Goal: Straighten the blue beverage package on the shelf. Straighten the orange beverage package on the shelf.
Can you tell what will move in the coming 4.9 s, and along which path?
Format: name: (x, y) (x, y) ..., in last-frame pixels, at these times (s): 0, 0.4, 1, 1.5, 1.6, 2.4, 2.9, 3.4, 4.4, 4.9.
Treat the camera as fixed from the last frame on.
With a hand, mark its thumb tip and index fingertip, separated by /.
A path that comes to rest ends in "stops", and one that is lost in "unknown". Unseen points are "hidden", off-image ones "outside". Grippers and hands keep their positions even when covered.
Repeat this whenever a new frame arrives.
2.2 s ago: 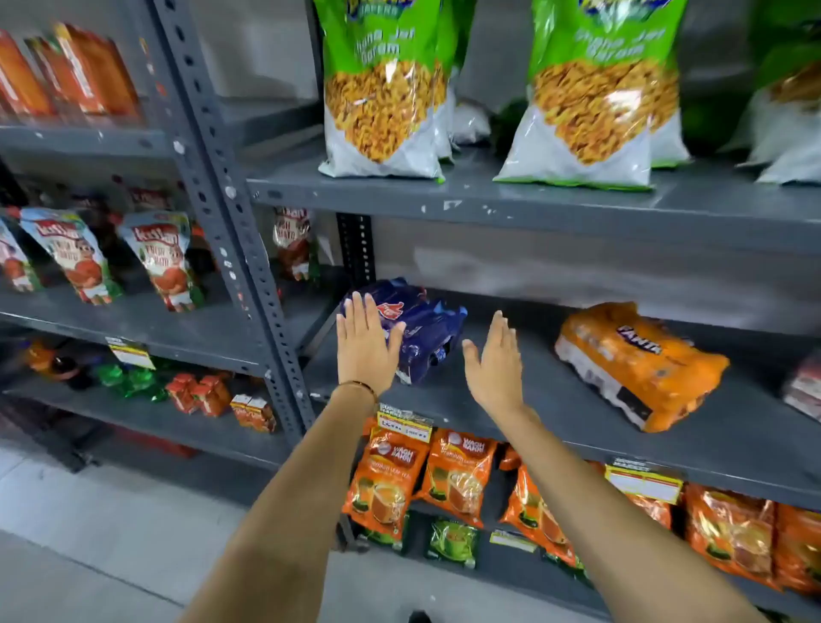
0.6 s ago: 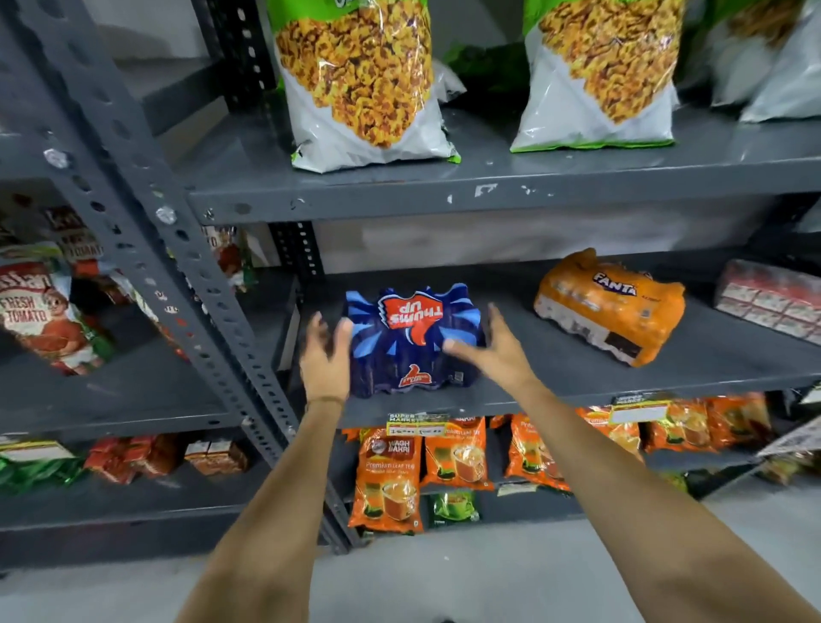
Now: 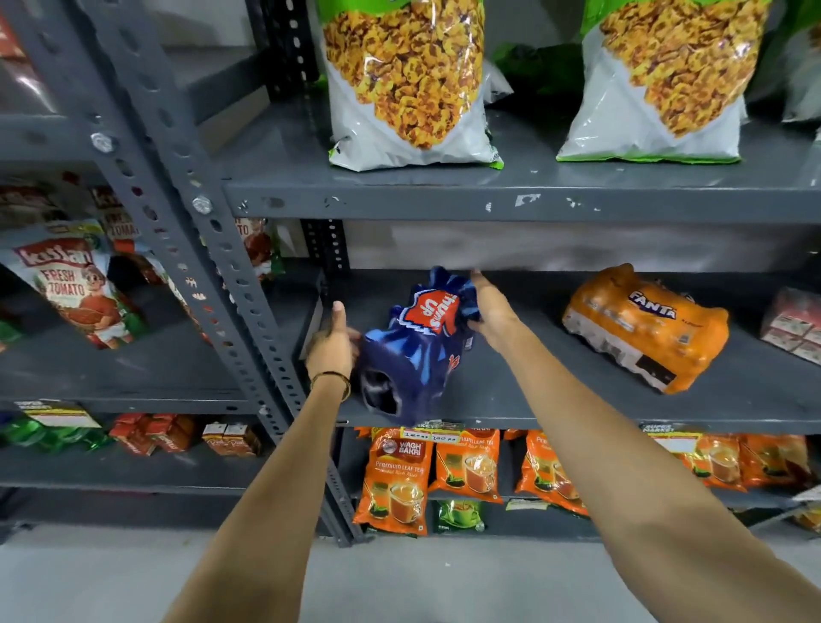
blue Thums Up bottle pack: (417, 347) (411, 344) (405, 341) (401, 355) stops
orange Fanta bottle pack: (645, 328) (645, 328) (645, 328) (645, 328) (645, 328) (641, 326) (654, 311) (658, 337) (649, 344) (649, 342)
left hand: (336, 300)/(364, 339) (387, 260)/(371, 256) (355, 297)/(347, 287) (341, 313)/(335, 289) (346, 309)/(335, 283) (622, 271)/(586, 277) (620, 312)/(587, 296) (579, 269)/(568, 285) (638, 254)/(614, 255) (608, 292)/(583, 288)
right hand: (469, 265)/(472, 285) (416, 319)/(439, 322) (451, 312)/(455, 308) (450, 314)/(448, 312) (461, 303)/(463, 305) (670, 326)/(671, 331) (700, 331)/(722, 306) (776, 306)/(750, 339) (703, 339)/(675, 334) (730, 305)/(724, 315)

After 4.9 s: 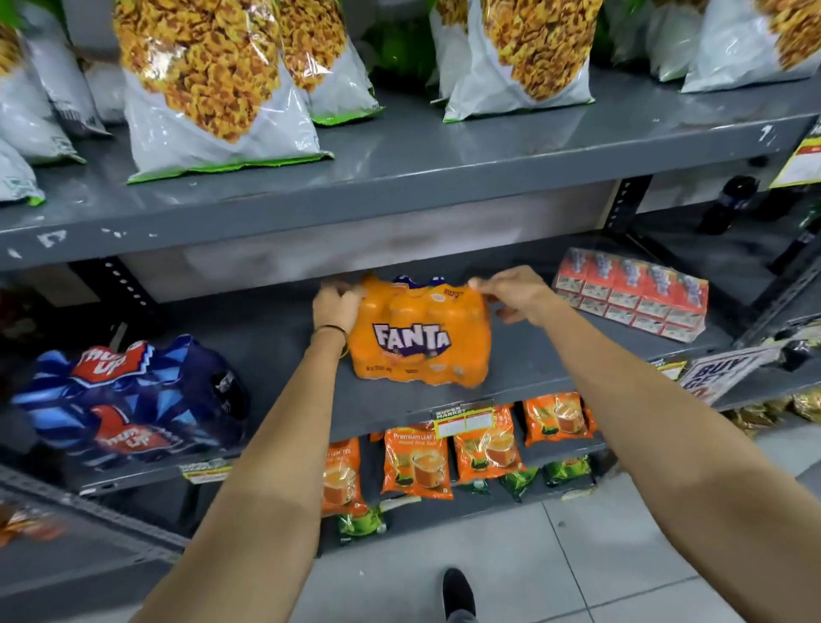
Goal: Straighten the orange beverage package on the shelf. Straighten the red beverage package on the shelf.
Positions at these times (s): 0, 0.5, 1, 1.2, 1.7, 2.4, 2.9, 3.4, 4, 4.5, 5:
red juice carton pack: (631, 294) (631, 294) (631, 294) (631, 294) (608, 303) (602, 303) (613, 309) (606, 312) (615, 304) (639, 307) (661, 313)
left hand: (363, 290)/(352, 289) (353, 314)/(349, 300) (457, 242)/(440, 227) (549, 237)/(526, 239) (599, 226)/(585, 253) (557, 259)/(552, 278) (596, 285)/(620, 333) (601, 265)/(575, 250) (592, 292)/(568, 298) (614, 298)/(595, 310) (630, 308)/(607, 319)
right hand: (467, 283)/(477, 292) (464, 284)/(471, 291) (602, 253)/(602, 269) (673, 254)/(668, 275) (694, 245)/(673, 279) (721, 269)/(693, 287) (662, 236)/(633, 255) (681, 326)/(663, 310) (701, 268)/(698, 279) (719, 277)/(705, 293) (739, 283)/(720, 302)

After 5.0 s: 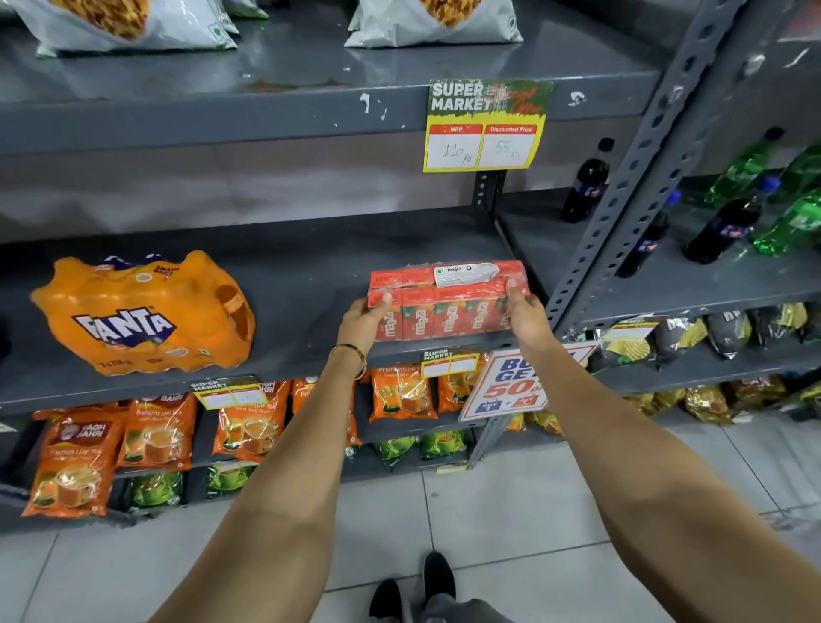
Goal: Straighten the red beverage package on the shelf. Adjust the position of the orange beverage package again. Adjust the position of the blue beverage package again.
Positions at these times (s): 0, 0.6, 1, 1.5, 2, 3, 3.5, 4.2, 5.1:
orange Fanta bottle pack: (144, 315) (144, 315) (144, 315) (144, 315) (145, 317) (186, 320) (187, 319) (180, 320) (180, 320)
red juice carton pack: (446, 302) (449, 304) (467, 298) (518, 291) stops
left hand: (392, 294)/(385, 303) (393, 301)/(383, 310) (371, 290)/(341, 278) (64, 288)/(39, 264) (42, 276)/(67, 279) (95, 282)/(109, 280) (99, 283)/(112, 279) (4, 280)/outside outside
right hand: (509, 277)/(512, 295) (513, 280)/(516, 297) (504, 273)/(525, 290) (287, 294)/(329, 295) (159, 272)/(216, 271) (214, 273)/(252, 274) (220, 276)/(257, 275) (126, 249)/(195, 225) outside

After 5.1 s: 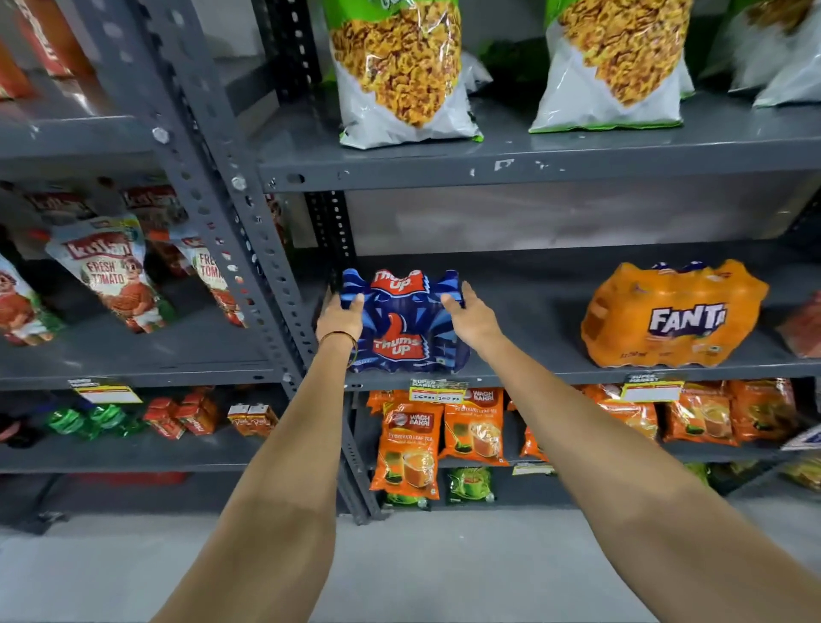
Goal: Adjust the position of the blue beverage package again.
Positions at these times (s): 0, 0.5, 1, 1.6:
blue Thums Up bottle pack: (403, 321) (423, 320) (439, 320) (437, 321)
left hand: (360, 294)/(340, 298) (377, 295)/(357, 296) (392, 296)/(379, 300) (400, 309)/(364, 292)
right hand: (446, 292)/(464, 281) (471, 292)/(477, 283) (489, 291)/(489, 285) (489, 300)/(509, 289)

